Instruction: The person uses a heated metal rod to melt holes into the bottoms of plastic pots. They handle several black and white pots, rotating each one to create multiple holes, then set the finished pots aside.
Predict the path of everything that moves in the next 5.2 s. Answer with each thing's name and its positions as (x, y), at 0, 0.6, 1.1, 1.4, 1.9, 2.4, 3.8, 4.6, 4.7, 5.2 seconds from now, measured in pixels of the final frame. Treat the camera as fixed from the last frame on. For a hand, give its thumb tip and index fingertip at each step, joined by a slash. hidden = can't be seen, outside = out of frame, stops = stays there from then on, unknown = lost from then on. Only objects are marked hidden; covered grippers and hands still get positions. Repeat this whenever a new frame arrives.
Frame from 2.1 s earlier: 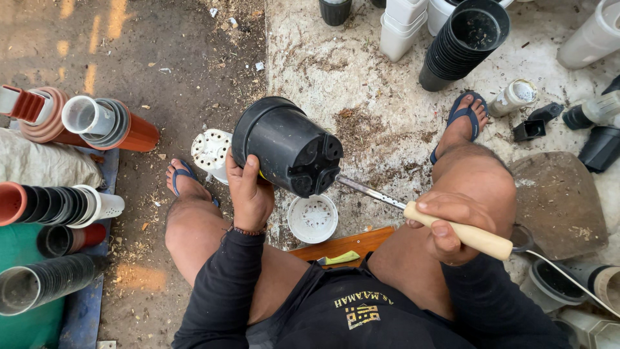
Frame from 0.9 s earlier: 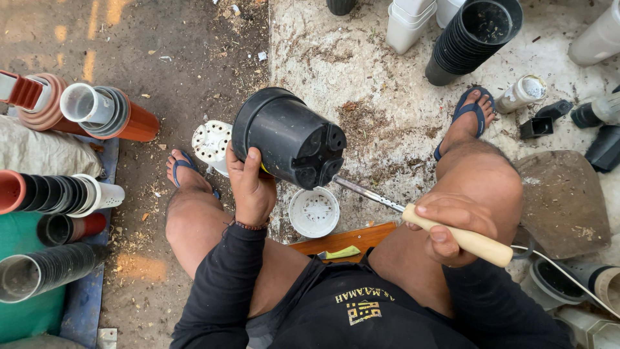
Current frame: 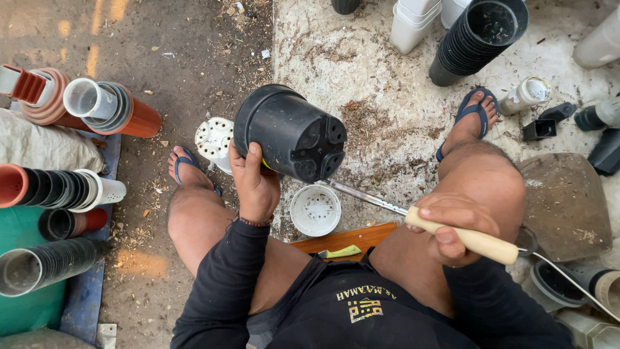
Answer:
black plastic pot with yellow label: (290, 134) (294, 135) (293, 135) (297, 135) (299, 135) (300, 135) (305, 139) stops
soldering iron with cream handle: (418, 217) (406, 219) (413, 220) (422, 220) (415, 220) (414, 219) (417, 222) (421, 220) (420, 220) (414, 227)
left hand: (252, 147)/(248, 131) (258, 150)/(252, 135) (259, 150)/(253, 137) (263, 150)/(257, 138) (271, 152)/(261, 141) (270, 153)/(263, 141) (277, 154)/(268, 145) stops
right hand: (445, 226)/(429, 210) (425, 227)/(413, 211) (437, 231)/(422, 212) (454, 237)/(434, 215) (437, 235)/(424, 213) (438, 229)/(423, 212) (443, 239)/(425, 215) (445, 234)/(431, 212) (445, 235)/(432, 212) (438, 246)/(426, 222)

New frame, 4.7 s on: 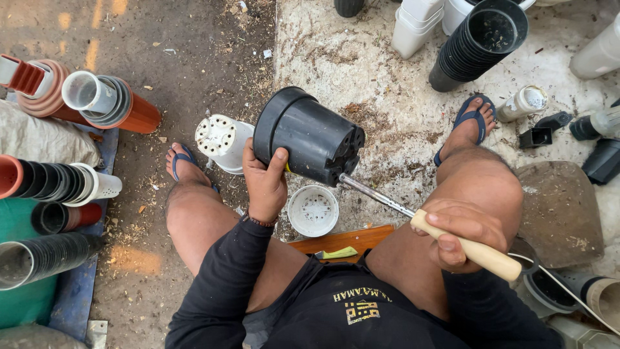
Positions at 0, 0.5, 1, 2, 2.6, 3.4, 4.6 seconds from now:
black plastic pot with yellow label: (308, 137) (309, 139) (309, 138) (308, 146) (314, 149) (357, 148) (348, 167)
soldering iron with cream handle: (424, 221) (418, 228) (426, 225) (501, 181) (537, 172) (605, 194) (418, 130)
left hand: (280, 152)/(272, 142) (279, 153)/(271, 140) (279, 150)/(272, 139) (264, 138)/(281, 129) (272, 141)/(284, 127) (331, 153)/(332, 130) (338, 159)/(334, 137)
right hand: (449, 236)/(436, 213) (442, 247)/(430, 223) (453, 244)/(438, 217) (546, 206)/(513, 184) (582, 199)/(547, 175) outside/(618, 198) (426, 141)/(427, 128)

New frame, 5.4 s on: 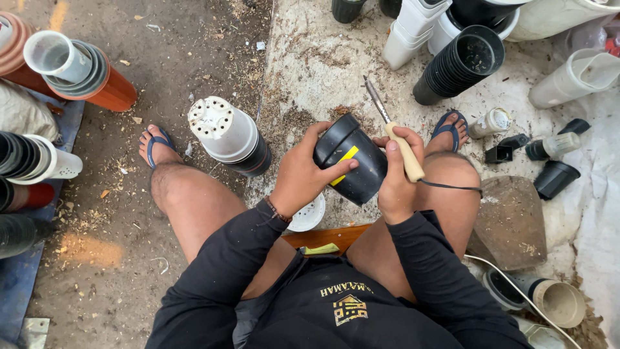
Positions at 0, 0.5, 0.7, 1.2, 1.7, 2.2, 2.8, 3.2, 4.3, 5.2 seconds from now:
black plastic pot with yellow label: (350, 160) (352, 166) (353, 185) (366, 170) (376, 150) (353, 163) (312, 182) (324, 202) (333, 117) (512, 26)
soldering iron with cream handle: (392, 130) (407, 128) (407, 120) (417, 123) (428, 142) (412, 165) (421, 147) (385, 152) (506, 136) outside
left hand: (351, 165)/(329, 125) (348, 150)/(346, 122) (361, 172)/(358, 146) (360, 181)/(324, 135) (364, 193)/(337, 118) (313, 188)/(325, 128) (282, 151)/(304, 165) (299, 181)/(329, 180) (336, 132)/(323, 85) (499, 57)/outside
right hand: (394, 144)/(395, 130) (409, 140)/(410, 126) (408, 134)/(406, 122) (430, 134)/(424, 128) (429, 168)/(431, 155) (415, 204)/(412, 177) (410, 178)/(417, 161) (361, 196)/(381, 155) (491, 145)/(510, 145) outside

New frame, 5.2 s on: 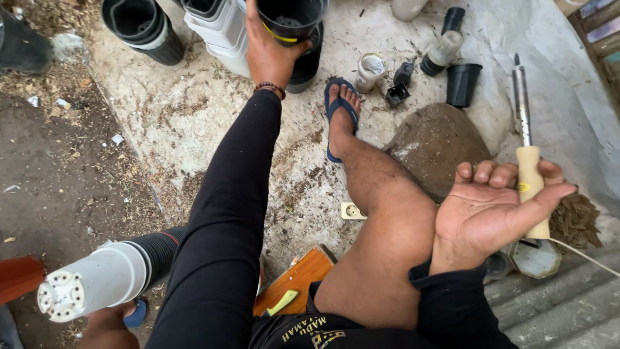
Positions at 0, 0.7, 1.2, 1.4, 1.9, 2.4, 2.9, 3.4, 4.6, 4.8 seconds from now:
black plastic pot with yellow label: (291, 16) (299, 35) (305, 19) (299, 20) (283, 32) stops
soldering iron with cream handle: (528, 155) (454, 165) (441, 159) (442, 153) (421, 148) stops
white plastic pot with holes: (82, 288) (82, 288) (82, 288) (82, 288) (82, 288) (82, 288) (77, 288) (76, 286) (52, 239) (100, 210)
small black plastic pot: hidden hidden hidden hidden hidden hidden hidden hidden (80, 269) (112, 236)
left hand: (308, 45)/outside (302, 84)/(268, 34) (283, 41)/(290, 3) (288, 32)/(292, 20) (229, 95)/(245, 60) outside (141, 290)/(72, 286) (140, 286)/(72, 290) (29, 290)/(50, 274) (64, 253)/(83, 242)
right hand: (569, 197)/(537, 175) (482, 165)/(459, 162) (466, 160)/(442, 156) (464, 160)/(441, 159) (462, 161)/(443, 162) (172, 144)/(138, 102) (79, 323)/(33, 268) (71, 318)/(33, 270) (43, 229)/(54, 180) (85, 180)/(102, 151)

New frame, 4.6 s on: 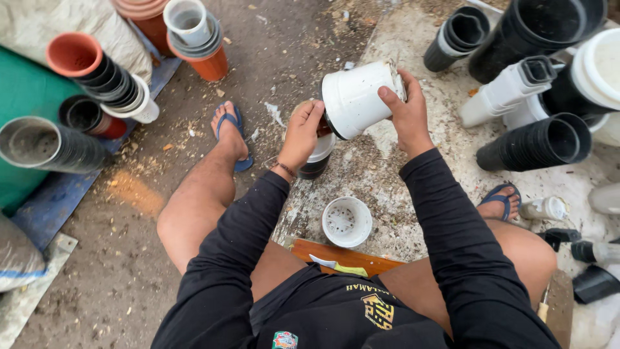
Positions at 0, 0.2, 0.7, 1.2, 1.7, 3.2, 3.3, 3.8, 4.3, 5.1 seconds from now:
white plastic pot with holes: (362, 98) (387, 112) (443, 152) (461, 166) (461, 161) (458, 169) (453, 171) (413, 142) (412, 133) (433, 138)
small black plastic pot: (331, 124) (357, 128) (374, 122) (388, 120) (382, 124) (379, 134) (379, 134) (379, 134) hidden hidden
left hand: (319, 105)/(330, 110) (346, 109)/(353, 114) (344, 105)/(357, 104) (367, 99)/(376, 103) (363, 115)/(372, 120) (394, 151)/(395, 143) (390, 150)/(391, 141) (422, 171)/(408, 105) (395, 116)/(393, 94) (412, 148)/(400, 103)
right hand: (385, 93)/(398, 74) (421, 95)/(424, 88) (459, 142)/(476, 141) (452, 155)/(486, 139) (448, 157)/(475, 137) (483, 177)/(467, 173) (481, 177)/(465, 170) (457, 141)/(438, 141) (420, 178)/(403, 157) (398, 189)/(432, 140)

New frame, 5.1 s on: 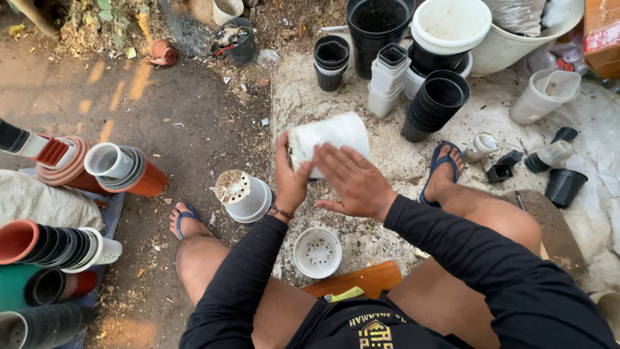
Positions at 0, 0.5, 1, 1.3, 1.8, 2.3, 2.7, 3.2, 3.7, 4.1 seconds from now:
white plastic pot with holes: (327, 143) (336, 169) (312, 159) (310, 160) (303, 166) (289, 161) (282, 160) (298, 162) (310, 164) (324, 170)
left hand: (312, 161)/(289, 130) (331, 195)/(313, 141) (328, 195)/(291, 138) (333, 201)/(292, 147) (335, 202)/(292, 151) (330, 188)/(305, 151) (319, 175)/(309, 151) (335, 193)/(295, 154) (336, 205)/(294, 155) (339, 215)/(298, 152)
right hand: (315, 201)/(315, 150) (347, 127)/(340, 117) (331, 164)/(316, 128) (331, 174)/(314, 130) (334, 176)/(324, 140) (323, 187)/(324, 178) (319, 182)/(321, 177) (335, 164)/(334, 140) (348, 179)/(326, 142) (347, 203)/(327, 141)

